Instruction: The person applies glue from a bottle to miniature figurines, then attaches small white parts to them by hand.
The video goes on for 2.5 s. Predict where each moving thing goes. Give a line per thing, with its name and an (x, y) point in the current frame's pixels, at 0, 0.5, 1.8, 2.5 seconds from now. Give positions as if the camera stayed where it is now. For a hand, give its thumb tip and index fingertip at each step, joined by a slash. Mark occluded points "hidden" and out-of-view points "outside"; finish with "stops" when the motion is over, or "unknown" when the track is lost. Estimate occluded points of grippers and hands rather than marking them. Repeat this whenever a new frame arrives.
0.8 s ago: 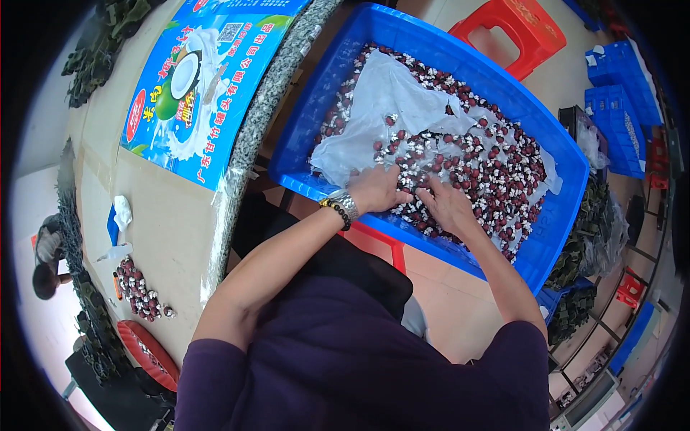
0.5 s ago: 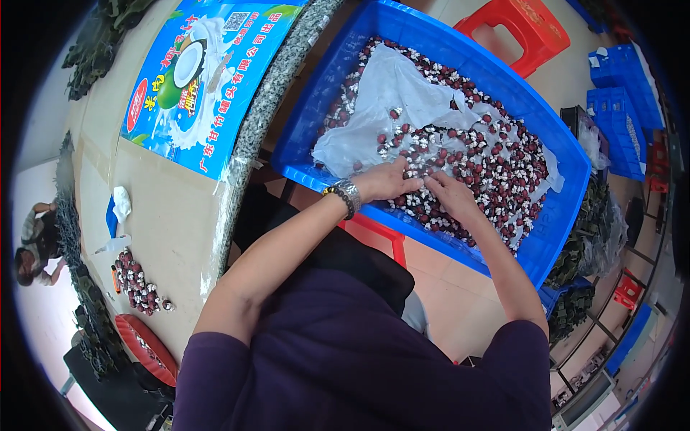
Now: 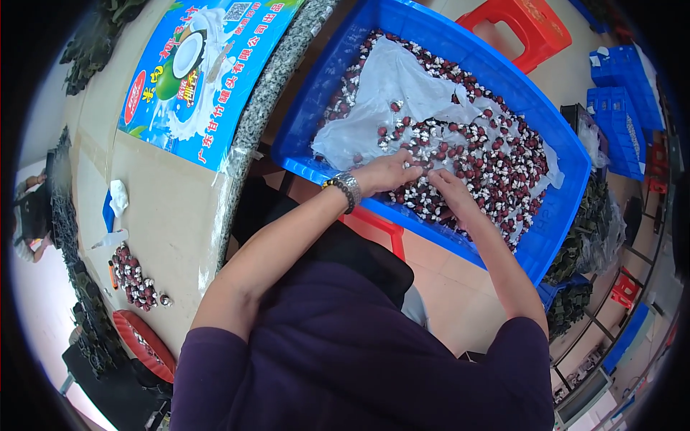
handful of dark red and white miniature figurines: (423, 192) (419, 192) (448, 203) (389, 144)
left hand: (419, 172)/(409, 167) (420, 171)/(413, 166) (453, 167)/(444, 160) (354, 94)/(339, 92)
right hand: (432, 175)/(429, 179) (426, 178)/(428, 178) (458, 166)/(443, 168) (374, 77)/(343, 84)

